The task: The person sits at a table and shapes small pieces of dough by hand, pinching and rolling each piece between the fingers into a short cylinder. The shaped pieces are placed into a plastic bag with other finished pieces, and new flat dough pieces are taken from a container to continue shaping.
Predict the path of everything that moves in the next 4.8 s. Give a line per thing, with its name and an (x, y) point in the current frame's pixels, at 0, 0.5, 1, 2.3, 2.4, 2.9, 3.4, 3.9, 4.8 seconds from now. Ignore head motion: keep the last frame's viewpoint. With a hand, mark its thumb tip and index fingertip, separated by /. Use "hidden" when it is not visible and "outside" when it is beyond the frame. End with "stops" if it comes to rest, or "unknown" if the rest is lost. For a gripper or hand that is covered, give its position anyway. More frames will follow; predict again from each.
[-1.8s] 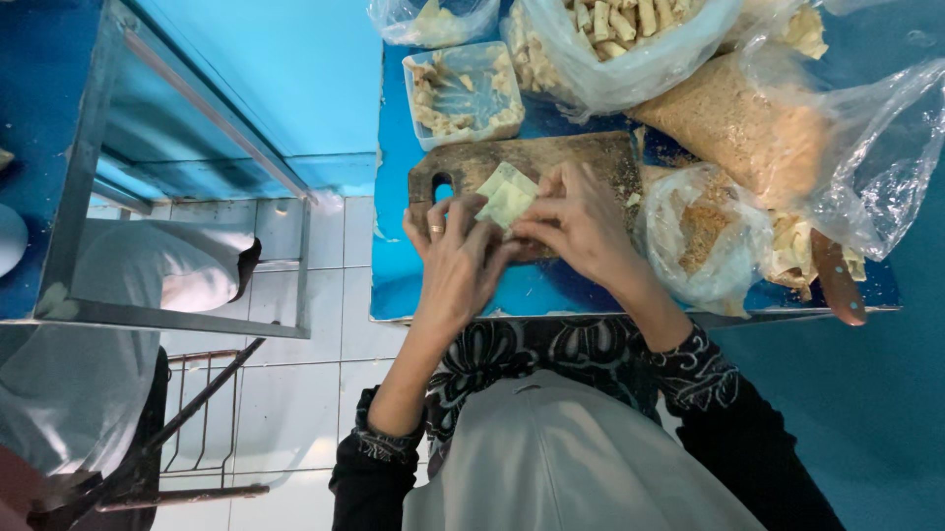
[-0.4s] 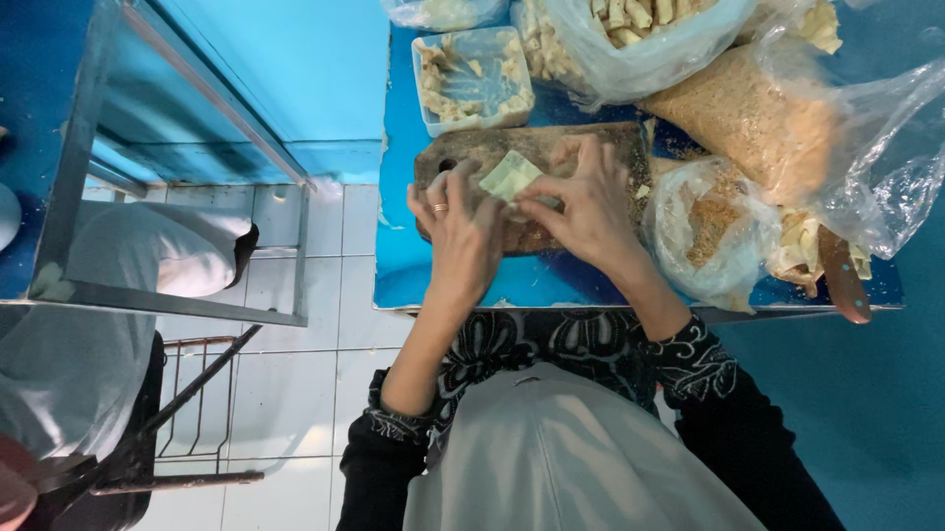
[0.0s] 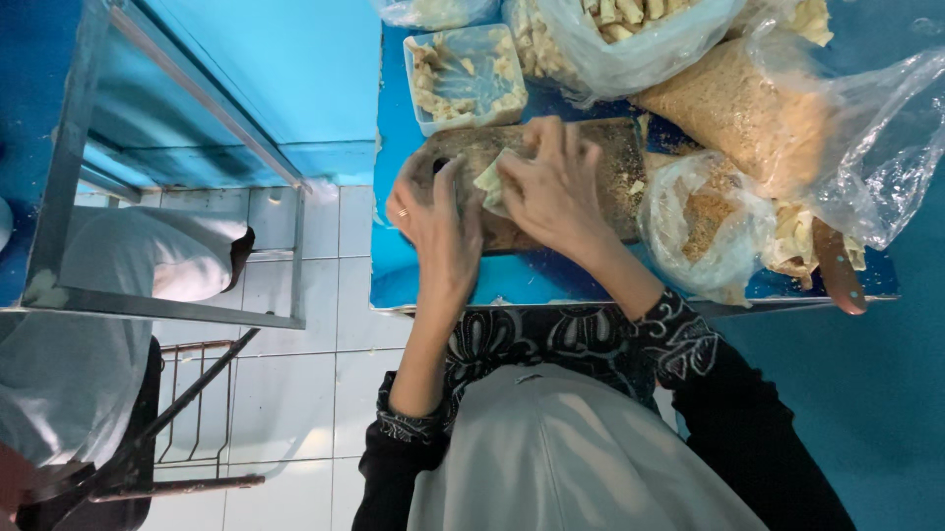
small pale dough wrapper: (510, 188) (516, 190) (522, 192) (488, 223) (477, 226) (488, 224) (481, 220) (480, 224) (478, 212)
left hand: (474, 196)/(462, 160) (487, 209)/(472, 196) (494, 196)/(487, 179) (466, 241)/(455, 228) (466, 241)/(454, 227) (466, 234)/(462, 222) (475, 237)/(470, 219) (478, 255)/(473, 240) (468, 231)/(462, 225)

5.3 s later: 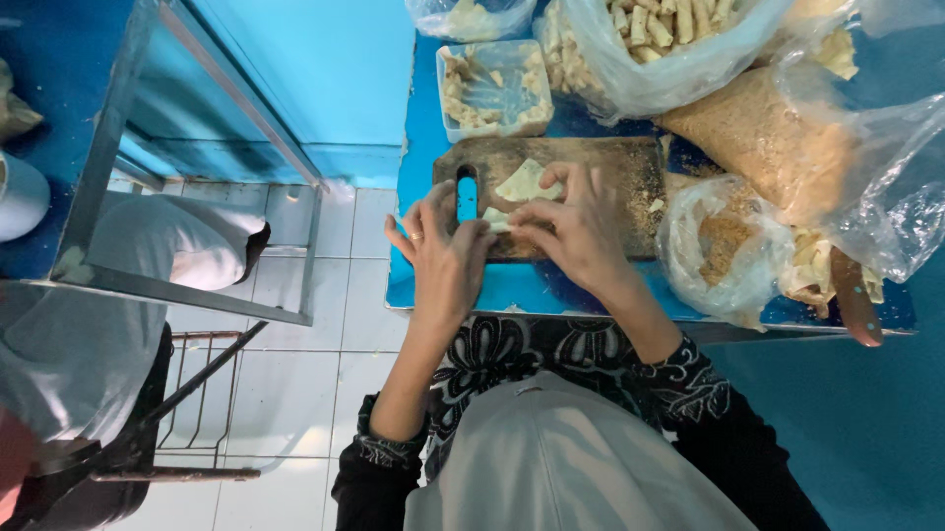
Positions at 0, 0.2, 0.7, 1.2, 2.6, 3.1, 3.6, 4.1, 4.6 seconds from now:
small pale dough wrapper: (524, 183) (524, 183) (524, 183) (524, 183) (551, 205) (505, 215) stops
left hand: (486, 234)/(481, 228) (489, 238)/(483, 231) (493, 214)/(470, 201) (478, 212)/(458, 207) (512, 197)/(510, 189) (486, 236)/(484, 222) (486, 240)/(493, 224) (500, 229)/(498, 215) (498, 247)/(490, 237)
right hand: (512, 232)/(516, 220) (518, 233)/(520, 222) (514, 215)/(521, 199) (525, 202)/(531, 191) (702, 248)/(718, 241) (516, 232)/(520, 222) (538, 228)/(551, 214) (537, 226)/(538, 215) (527, 241)/(522, 227)

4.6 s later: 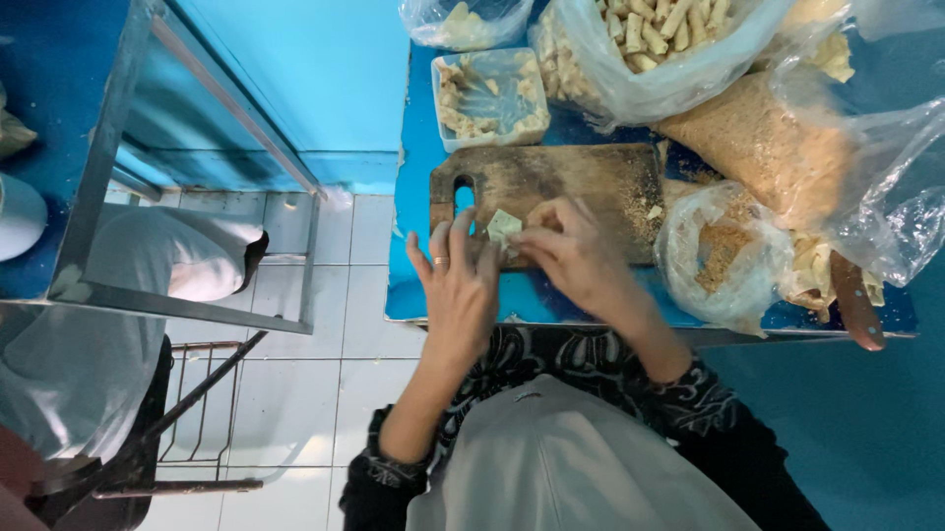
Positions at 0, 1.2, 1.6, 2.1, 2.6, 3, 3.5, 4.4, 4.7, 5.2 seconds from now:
small pale dough wrapper: (503, 229) (500, 220) (498, 219) (497, 204) (492, 223) (528, 245) (515, 257) hidden hidden hidden
pale dough wrapper stack: (464, 27) (464, 27) (464, 27) (464, 27) (464, 27) (464, 27) (464, 27) (468, 24) (470, 23) (477, 6)
left hand: (495, 257)/(487, 247) (494, 230)/(487, 220) (488, 235)/(487, 223) (457, 197)/(434, 160) (475, 237)/(466, 200) (507, 256)/(503, 238) (504, 269)/(498, 257) outside (465, 43)/(471, 8) (466, 31)/(464, 23)
right hand: (524, 250)/(519, 237) (510, 232)/(517, 219) (510, 232)/(514, 220) (501, 183)/(514, 170) (505, 224)/(510, 213) (530, 257)/(527, 225) (530, 265)/(525, 246) (772, 336)/(772, 313) (772, 334)/(770, 319) (731, 338)/(727, 322)

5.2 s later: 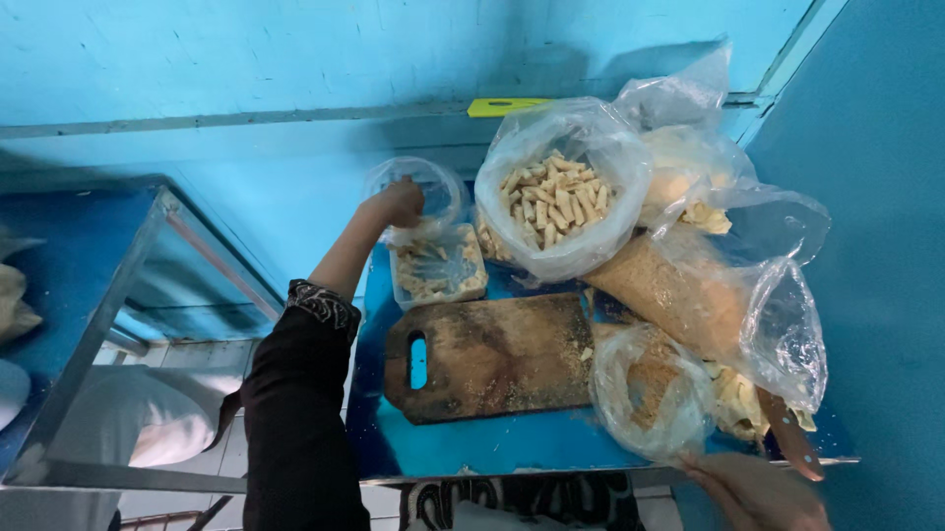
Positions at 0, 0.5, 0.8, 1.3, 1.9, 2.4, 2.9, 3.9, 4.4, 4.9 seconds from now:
pale dough wrapper stack: (425, 207) (429, 195) (432, 187) (435, 153) (435, 184) (495, 354) (588, 352) (521, 363) (497, 381) (505, 387)
folded triangular dough scrap: hidden hidden hidden (418, 189) (439, 270) stops
left hand: (424, 219)/(423, 212) (423, 169)/(425, 167) (442, 172)/(435, 172) (449, 133)/(444, 142) (448, 171)/(446, 172) (482, 348)/(482, 329) (388, 388)/(382, 375) (503, 401)/(501, 391) (496, 394)/(499, 387) (506, 419)/(500, 397)
right hand: (697, 479)/(690, 461) (665, 481)/(661, 458) (675, 484)/(670, 459) (659, 482)/(657, 459) (647, 480)/(642, 457) (524, 393)/(539, 320) (565, 352)/(561, 319) (521, 369)/(527, 331) (516, 400)/(512, 381) (521, 398)/(517, 398)

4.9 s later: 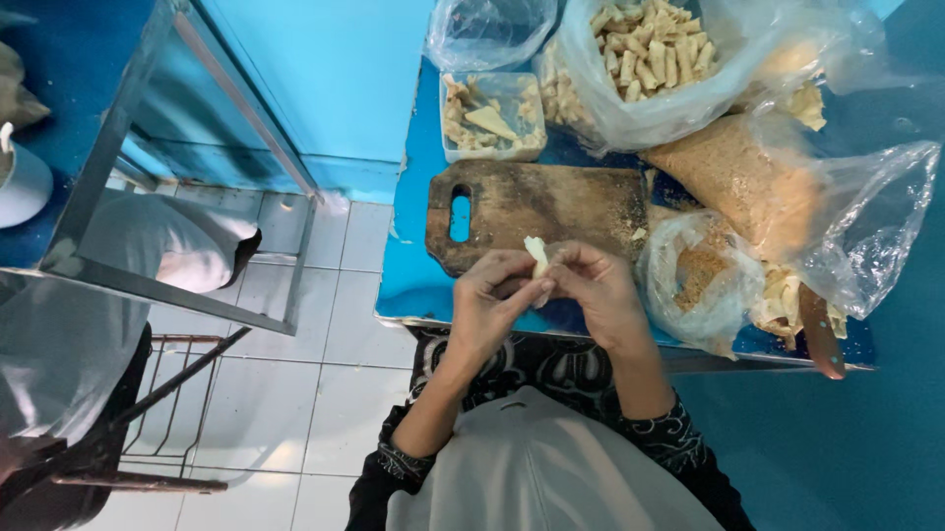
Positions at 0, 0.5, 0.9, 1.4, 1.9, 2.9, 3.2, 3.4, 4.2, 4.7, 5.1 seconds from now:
pale dough wrapper stack: (537, 257) (529, 267) (516, 269) (519, 257) (409, 248) (510, 276) (518, 283) (495, 275) (444, 264) (480, 256) (479, 243)
flat pale dough wrapper: hidden hidden hidden hidden (612, 189) (523, 209) stops
flat pale dough wrapper: hidden hidden hidden hidden hidden hidden hidden (541, 264) (518, 223) stops
left hand: (541, 281)/(537, 261) (515, 265)/(523, 259) (510, 267)/(508, 265) (489, 259)/(493, 258) (394, 264)/(399, 263) (506, 280)/(504, 275) (504, 282)/(507, 280) (471, 278)/(474, 276) (420, 277)/(424, 272) (444, 265)/(459, 264) (440, 250)/(456, 252)
right hand: (555, 266)/(551, 267) (556, 256)/(550, 254) (546, 251)/(539, 250) (567, 251)/(559, 247) (633, 183)/(631, 184) (527, 276)/(527, 264) (534, 268)/(530, 261) (568, 247)/(558, 247) (509, 259)/(516, 241) (512, 260)/(513, 248) (521, 261)/(531, 233)

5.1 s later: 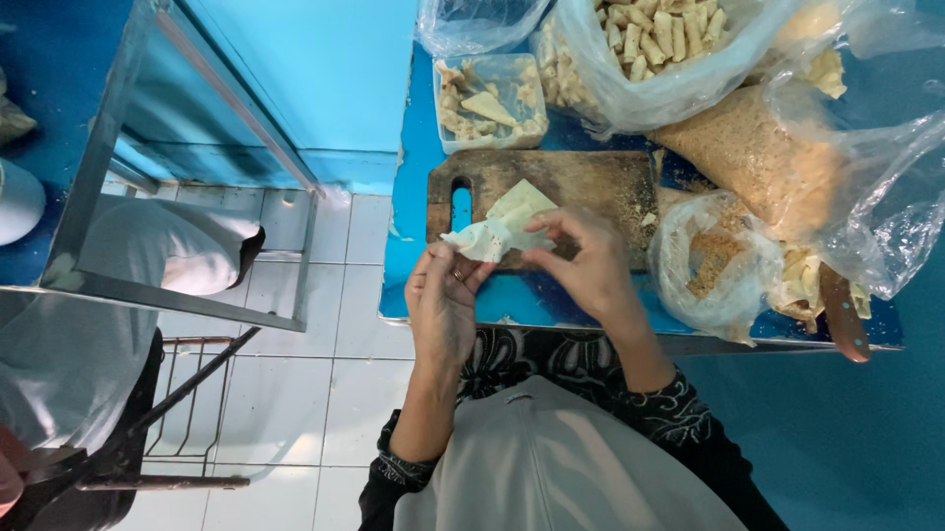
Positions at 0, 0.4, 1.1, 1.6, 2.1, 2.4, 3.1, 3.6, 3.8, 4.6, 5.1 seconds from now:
pale dough wrapper stack: (480, 240) (520, 257) (525, 239) (537, 246) (541, 239) stops
folded triangular dough scrap: (487, 108) (487, 108) (487, 108) (487, 108) (479, 100) (481, 81) (422, 258) stops
left hand: (440, 248)/(457, 249) (496, 256)/(495, 265) (507, 244)/(495, 212) (516, 249)/(518, 236) (517, 246)/(522, 224) (525, 243)/(523, 220) (537, 249)/(526, 226) (539, 244)/(525, 227) (536, 246)/(523, 224) (535, 256)/(522, 239) (535, 253)/(523, 240)
right hand: (525, 253)/(534, 225) (539, 254)/(541, 214) (540, 243)/(548, 208) (545, 142)/(525, 123) (499, 83)/(502, 75) (502, 78)/(511, 64) (478, 107)/(460, 105) (509, 92)/(485, 89) (508, 92)/(483, 99) (567, 244)/(527, 213) (572, 171)/(519, 144)

